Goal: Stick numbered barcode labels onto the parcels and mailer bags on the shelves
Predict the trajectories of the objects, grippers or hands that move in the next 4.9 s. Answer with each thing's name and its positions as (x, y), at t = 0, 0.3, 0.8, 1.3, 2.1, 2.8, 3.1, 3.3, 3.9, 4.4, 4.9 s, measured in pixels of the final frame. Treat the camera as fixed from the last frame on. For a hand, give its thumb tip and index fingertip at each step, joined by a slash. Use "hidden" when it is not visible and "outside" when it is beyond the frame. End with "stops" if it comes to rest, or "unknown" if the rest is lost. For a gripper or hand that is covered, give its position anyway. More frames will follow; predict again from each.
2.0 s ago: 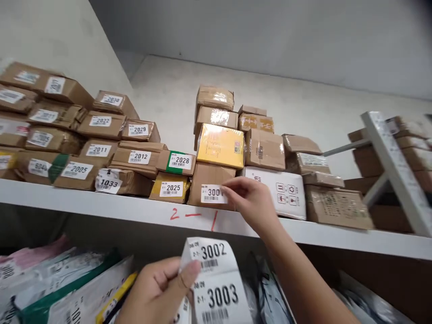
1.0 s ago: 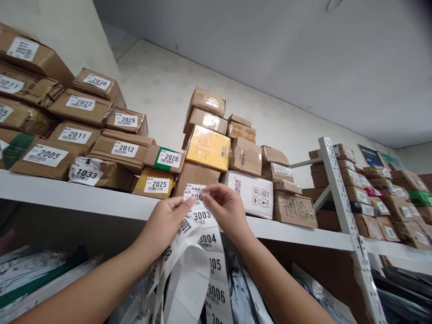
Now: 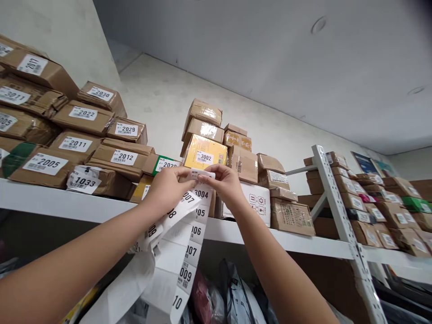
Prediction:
long strip of numbered barcode labels: (177, 241) (187, 233) (192, 224) (192, 222) (194, 211) (176, 214) (171, 216) (189, 233) (243, 275) (241, 272) (248, 238)
barcode label 3003: (202, 174) (200, 167) (209, 130) stops
barcode label 3004: (200, 193) (200, 182) (199, 163) (199, 162) (205, 158) (208, 112) stops
barcode label 3005: (200, 213) (200, 199) (201, 178) (201, 177) (208, 170) (190, 158) (183, 159) (200, 176) (251, 209) (253, 206) hidden
barcode label 3006: (196, 231) (200, 217) (206, 195) (205, 194) (206, 183) (192, 173) (185, 177) (203, 196) (253, 229) (245, 219) (253, 178)
barcode label 3007: (192, 252) (198, 235) (208, 211) (209, 209) (213, 201) (191, 191) (183, 196) (200, 217) (257, 249) (252, 242) (250, 208)
barcode label 3009: (186, 275) (196, 257) (211, 232) (213, 230) (214, 216) (197, 208) (189, 215) (206, 241) (258, 279) (257, 270) (264, 210)
barcode label 3010: (178, 302) (190, 281) (208, 253) (212, 248) (212, 234) (195, 221) (188, 228) (205, 259) (262, 311) (262, 294) (272, 230)
barcode label 3012: hidden hidden (197, 272) (209, 270) (201, 250) (187, 237) (179, 247) (197, 277) (234, 303) (265, 323) (279, 246)
barcode label 3013: hidden hidden hidden hidden hidden (174, 253) hidden hidden hidden hidden (276, 264)
left hand: (200, 181)/(197, 179) (200, 167)/(198, 176) (202, 167)/(199, 175) (196, 165)/(196, 177) (209, 155)/(202, 162) (194, 165)/(191, 170) (182, 166)/(182, 177) (201, 180)/(204, 193) (257, 233)/(239, 245) (247, 225)/(240, 243) (264, 193)/(252, 199)
right hand: (199, 177)/(205, 173) (204, 168)/(206, 167) (212, 127)/(213, 128) (208, 134)/(202, 124) (211, 156)/(215, 156) (212, 112)/(213, 105) (209, 115)/(210, 111) (203, 167)/(201, 168) (253, 205)/(252, 207) (260, 203)/(251, 202) (255, 175)/(256, 176)

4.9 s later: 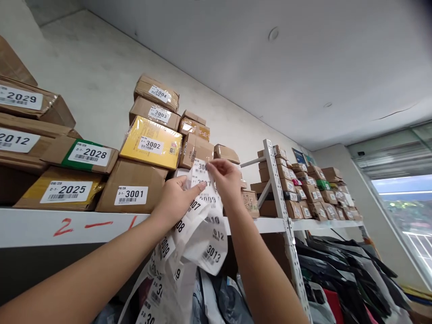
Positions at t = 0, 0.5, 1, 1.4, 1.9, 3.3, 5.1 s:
long strip of numbered barcode labels: (190, 232) (182, 221) (180, 227) (171, 208) (170, 214) (174, 212) (156, 302)
small flat cardboard box: (194, 118) (194, 118) (194, 118) (194, 118) (194, 118) (194, 118) (227, 218)
barcode label 3006: (200, 167) (200, 155) stops
barcode label 3007: (191, 199) (193, 170) (197, 158) (190, 141) (197, 131) stops
barcode label 3009: (208, 200) (196, 187) (199, 174) (189, 156) (194, 161) (212, 101) outside
barcode label 3010: (213, 220) (200, 207) (192, 186) (186, 170) (190, 174) (191, 173) hidden
barcode label 3012: (218, 235) hidden hidden hidden hidden (195, 191) hidden
barcode label 3013: (213, 255) hidden hidden hidden hidden (192, 208) hidden
left hand: (208, 182)/(199, 189) (194, 176)/(193, 187) (202, 162)/(195, 171) (187, 155)/(182, 170) (195, 162)/(181, 176) (189, 160)/(176, 176) (204, 224)/(225, 202)
right hand: (204, 164)/(206, 165) (202, 155)/(199, 160) (200, 154)/(203, 156) (196, 116)/(194, 127) (199, 128)/(201, 128) (199, 106)/(216, 100) outside

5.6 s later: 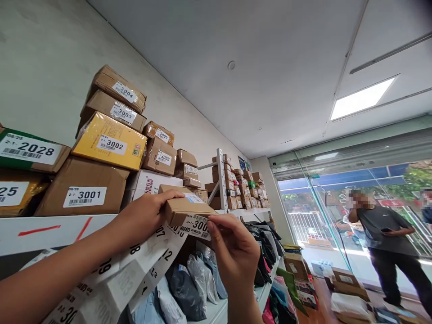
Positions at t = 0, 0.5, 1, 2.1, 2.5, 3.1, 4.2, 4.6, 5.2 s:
long strip of numbered barcode labels: (128, 274) (140, 273) (143, 271) (109, 270) (96, 269) (171, 310) (199, 253) (199, 253) (199, 240)
small flat cardboard box: (186, 209) (188, 210) (188, 212) (172, 118) (160, 121) stops
barcode label 3009: (196, 225) (201, 214) (199, 215) (179, 116) (162, 121) stops
barcode label 3010: (177, 230) (179, 234) (178, 238) (130, 254) (109, 260) (174, 267) (197, 226) (198, 201) (202, 201)
barcode label 3012: (164, 256) (169, 262) (166, 265) hidden hidden (178, 294) (198, 242) (202, 231) (207, 212)
barcode label 3013: hidden hidden hidden hidden hidden hidden (206, 256) (207, 245) (210, 222)
barcode label 3014: hidden hidden hidden hidden hidden hidden hidden (210, 256) (208, 241)
left hand: (170, 211)/(184, 197) (174, 213)/(187, 203) (178, 217)/(189, 211) unknown
right hand: (211, 226)/(208, 221) (203, 216)/(224, 194) (191, 227)/(194, 208) (183, 123)/(182, 113) (168, 129)/(175, 120) (183, 257)/(185, 260) (203, 223)/(202, 224) (201, 199)/(202, 194) (207, 211)/(206, 208)

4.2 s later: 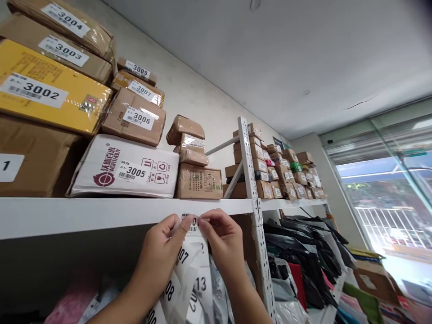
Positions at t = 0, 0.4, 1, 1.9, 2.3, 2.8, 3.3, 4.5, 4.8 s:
long strip of numbered barcode labels: (188, 274) (189, 275) (191, 250) (177, 230) (174, 237) (174, 232) (176, 246) (169, 249) (166, 253)
barcode label 3010: (191, 223) (203, 185) stops
barcode label 3012: (188, 254) (202, 232) (210, 200) (197, 155) stops
barcode label 3013: (201, 284) (206, 260) (214, 219) (202, 195) (201, 203) (202, 195) (210, 196) (187, 181) (201, 138)
barcode label 3014: hidden (209, 285) (208, 254) (207, 217) (205, 225) (207, 217) (217, 219) (201, 204) (197, 200)
left hand: (193, 216)/(178, 238) (196, 225)/(177, 244) (203, 199)/(206, 197) (196, 185)/(180, 202) (194, 190)/(176, 207) (192, 186)/(179, 202) (200, 209)/(188, 178) (191, 172)/(183, 189) (196, 194)/(175, 207)
right hand: (200, 219)/(201, 220) (206, 182)/(209, 174) (207, 200)/(208, 194) (199, 150)/(201, 150) (197, 151)/(194, 149) (201, 164)/(202, 146) (207, 190)/(214, 188) (193, 179)/(197, 178) (204, 136)/(207, 136)

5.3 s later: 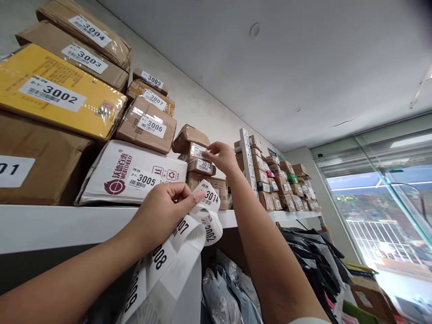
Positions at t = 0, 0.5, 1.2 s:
long strip of numbered barcode labels: (177, 254) (181, 258) (158, 244)
barcode label 3014: (209, 195) (206, 187) (197, 133)
left hand: (206, 192)/(188, 210) (208, 191)/(202, 195) (179, 193)/(172, 212)
right hand: (205, 151)/(209, 148) (202, 191)/(205, 185) (199, 128)/(200, 129)

